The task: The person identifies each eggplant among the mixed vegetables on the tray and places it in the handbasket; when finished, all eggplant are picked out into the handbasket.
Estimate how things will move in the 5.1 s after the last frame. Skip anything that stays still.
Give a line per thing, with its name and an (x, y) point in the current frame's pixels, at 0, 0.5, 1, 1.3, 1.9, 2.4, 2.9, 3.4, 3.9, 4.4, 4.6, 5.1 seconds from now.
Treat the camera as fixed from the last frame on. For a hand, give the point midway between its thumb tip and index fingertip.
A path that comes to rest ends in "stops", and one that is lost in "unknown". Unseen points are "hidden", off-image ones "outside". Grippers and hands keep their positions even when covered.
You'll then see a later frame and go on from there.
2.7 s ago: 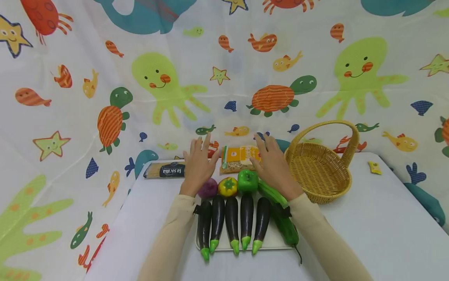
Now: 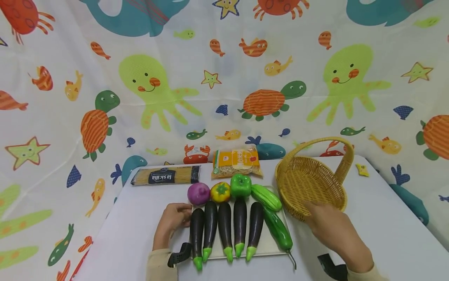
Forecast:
dark purple eggplant: (255, 226) (255, 222) (254, 221) (259, 218) (262, 219) (265, 213) (265, 214) (301, 195) (310, 186) (297, 192) (297, 197) (295, 196)
right hand: (296, 214) (248, 242) (244, 245) (256, 241) (266, 231) (272, 216) (273, 213) (314, 184) (310, 162) (287, 172) (285, 178) (284, 183)

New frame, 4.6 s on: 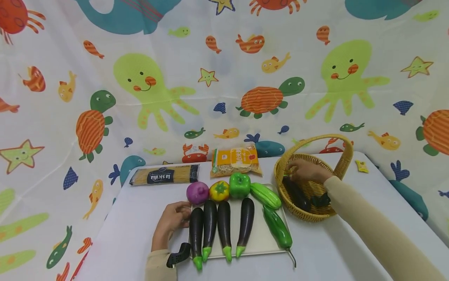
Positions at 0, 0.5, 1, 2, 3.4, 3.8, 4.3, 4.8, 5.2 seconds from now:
dark purple eggplant: (246, 224) (246, 224) (246, 224) (245, 224) (256, 220) (260, 222) (260, 215) (254, 212) (260, 211)
right hand: (285, 176) (283, 181) (283, 179) (239, 236) (259, 219) (267, 216) (267, 212) (265, 212) (267, 207)

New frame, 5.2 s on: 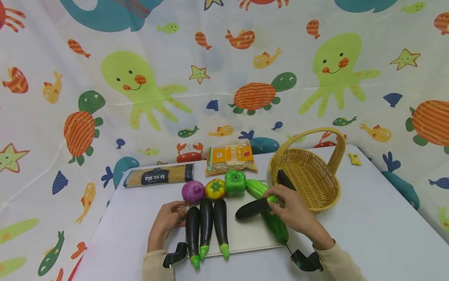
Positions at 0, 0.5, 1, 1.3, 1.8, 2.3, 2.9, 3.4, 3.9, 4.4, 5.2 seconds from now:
dark purple eggplant: (255, 208) (258, 206) (301, 180) (306, 176) (300, 184) (299, 184) (298, 183) stops
dark purple eggplant: (221, 224) (221, 224) (221, 224) (221, 224) (221, 224) (221, 224) (221, 224) (221, 224) (221, 224) (220, 224) (233, 219)
right hand: (262, 203) (263, 195) (304, 152) (296, 150) (284, 165) (286, 172) (284, 168) (283, 165) (276, 180) (218, 235) (230, 235)

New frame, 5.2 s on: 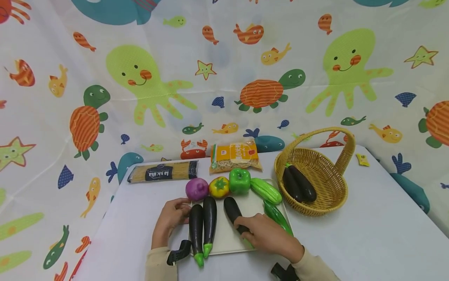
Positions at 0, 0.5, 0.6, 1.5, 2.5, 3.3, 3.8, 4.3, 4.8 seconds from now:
dark purple eggplant: (237, 218) (240, 215) (240, 213) (241, 208) (306, 189) (319, 176) (314, 176) stops
right hand: (233, 234) (245, 218) (247, 214) (248, 203) (301, 159) (300, 154) (298, 160) (300, 164) (297, 165)

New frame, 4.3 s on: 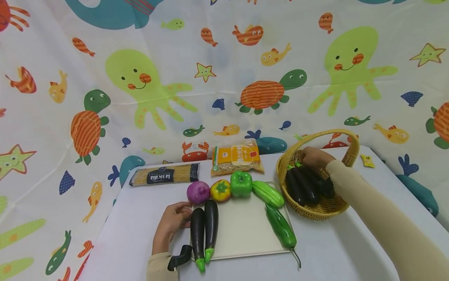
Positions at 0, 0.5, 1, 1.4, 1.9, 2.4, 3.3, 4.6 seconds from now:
dark purple eggplant: (211, 226) (211, 226) (211, 226) (211, 226) (211, 226) (212, 226) (227, 221) (238, 223)
right hand: (303, 166) (300, 167) (297, 167) (299, 164) (282, 196) (210, 244) (236, 239) (249, 216)

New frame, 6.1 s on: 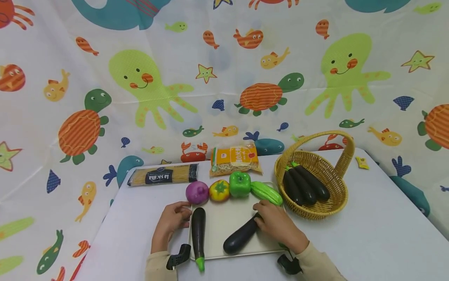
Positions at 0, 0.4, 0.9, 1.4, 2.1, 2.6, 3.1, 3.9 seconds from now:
dark purple eggplant: (242, 234) (238, 236) (231, 238) (231, 235) (244, 224) (240, 228) (304, 209) (302, 182)
right hand: (251, 217) (244, 218) (239, 220) (238, 211) (240, 200) (236, 205) (302, 179) (291, 158)

